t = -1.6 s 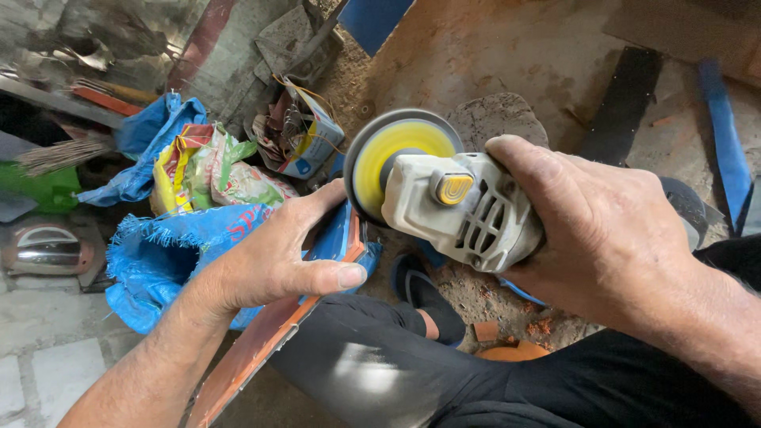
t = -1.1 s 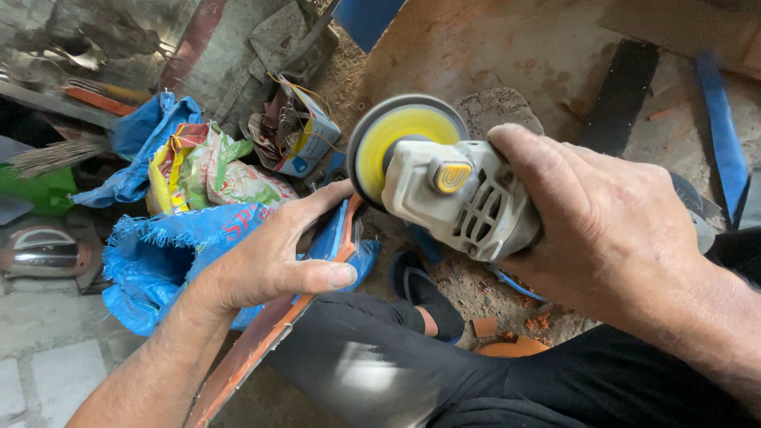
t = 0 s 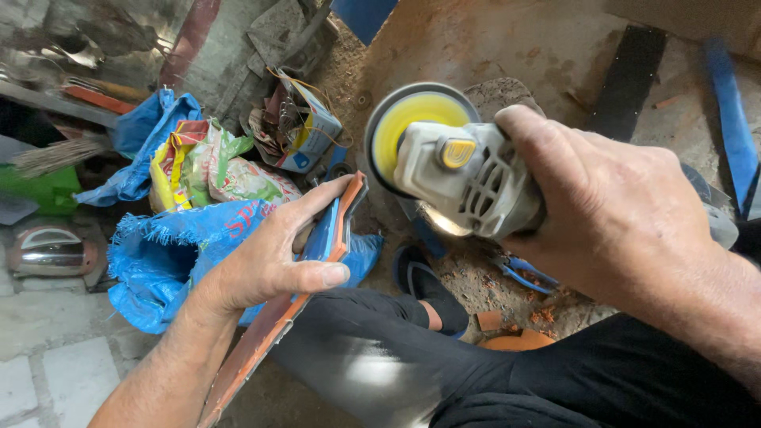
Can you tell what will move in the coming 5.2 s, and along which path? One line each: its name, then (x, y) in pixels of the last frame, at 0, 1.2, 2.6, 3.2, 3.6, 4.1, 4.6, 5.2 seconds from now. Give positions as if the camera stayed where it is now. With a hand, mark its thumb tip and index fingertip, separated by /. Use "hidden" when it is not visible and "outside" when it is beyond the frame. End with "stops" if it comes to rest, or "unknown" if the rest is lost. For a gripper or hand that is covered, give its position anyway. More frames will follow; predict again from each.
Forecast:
grey angle grinder with yellow disc: (480, 181) (512, 150) (544, 153) (555, 149) (572, 135) (541, 164) (546, 155) (540, 162)
orange, blue and black plastic knife sheath: (283, 304) (301, 291) (329, 216) (332, 214) (336, 213) (339, 220) stops
left hand: (339, 280)/(356, 183) (338, 250)/(351, 231) (414, 165)/(430, 124) (419, 163)/(431, 124) (419, 172)/(435, 132) (420, 177)/(433, 136) stops
right hand: (493, 230)/(509, 122) (502, 223)/(533, 112) (557, 204)/(582, 104) (559, 198)/(591, 93) (569, 184)/(609, 82) (557, 209)/(574, 104) (555, 197)/(578, 101) (552, 206)/(573, 104)

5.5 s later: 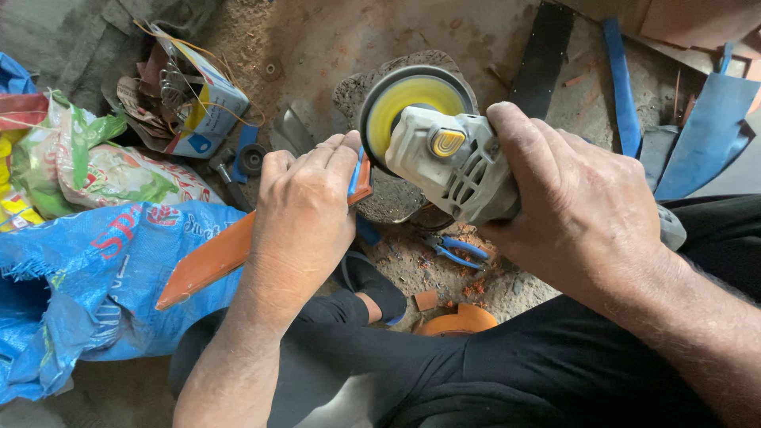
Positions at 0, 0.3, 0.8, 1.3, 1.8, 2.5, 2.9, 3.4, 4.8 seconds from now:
grey angle grinder with yellow disc: (466, 169) (463, 168) (509, 124) (473, 153) (475, 142) (471, 145) (478, 147) (483, 142) (472, 143)
orange, blue and black plastic knife sheath: (247, 235) (249, 238) (338, 180) (283, 225) (273, 231) (279, 221) (280, 217) (284, 203) (275, 214)
left hand: (335, 181)/(354, 134) (336, 185)/(354, 137) (365, 189)/(370, 145) (348, 181)/(354, 132) (344, 185)/(355, 136) (344, 187)/(352, 135) (340, 189)/(349, 133) (331, 193)/(353, 133) (339, 187)/(345, 141)
right hand: (479, 211)/(500, 106) (479, 215)/(498, 107) (488, 190)/(543, 68) (487, 200)/(512, 101) (489, 190)/(509, 93) (476, 195)/(512, 84) (479, 206)/(517, 89) (482, 206)/(519, 88) (480, 195)/(505, 96)

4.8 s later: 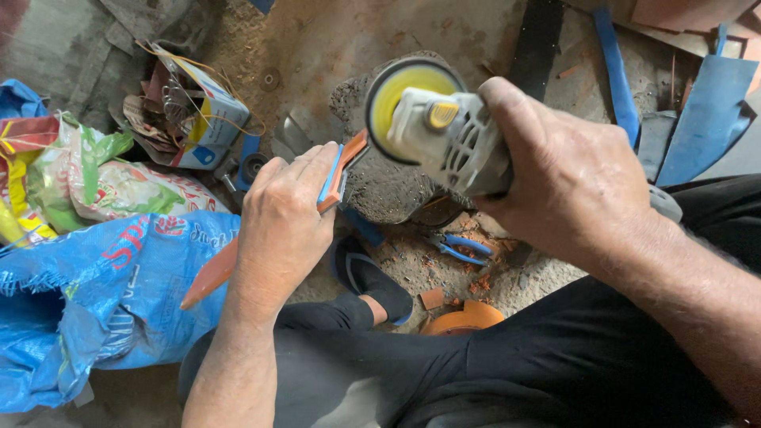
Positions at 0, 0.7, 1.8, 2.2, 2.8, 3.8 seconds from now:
grey angle grinder with yellow disc: (458, 143) (454, 161) (486, 114) (493, 118) (449, 160) (428, 173)
orange, blue and black plastic knife sheath: (271, 221) (273, 221) (300, 191) (308, 216) (259, 251) (251, 266)
left hand: (333, 192)/(335, 147) (325, 200)/(331, 144) (314, 180)/(317, 140) (302, 173)/(312, 143) (325, 194)/(327, 178) (332, 210)/(345, 179)
right hand: (470, 193)/(486, 94) (467, 209)/(484, 106) (481, 188)/(519, 68) (485, 181)/(525, 67) (465, 208)/(466, 108) (456, 220)/(446, 117)

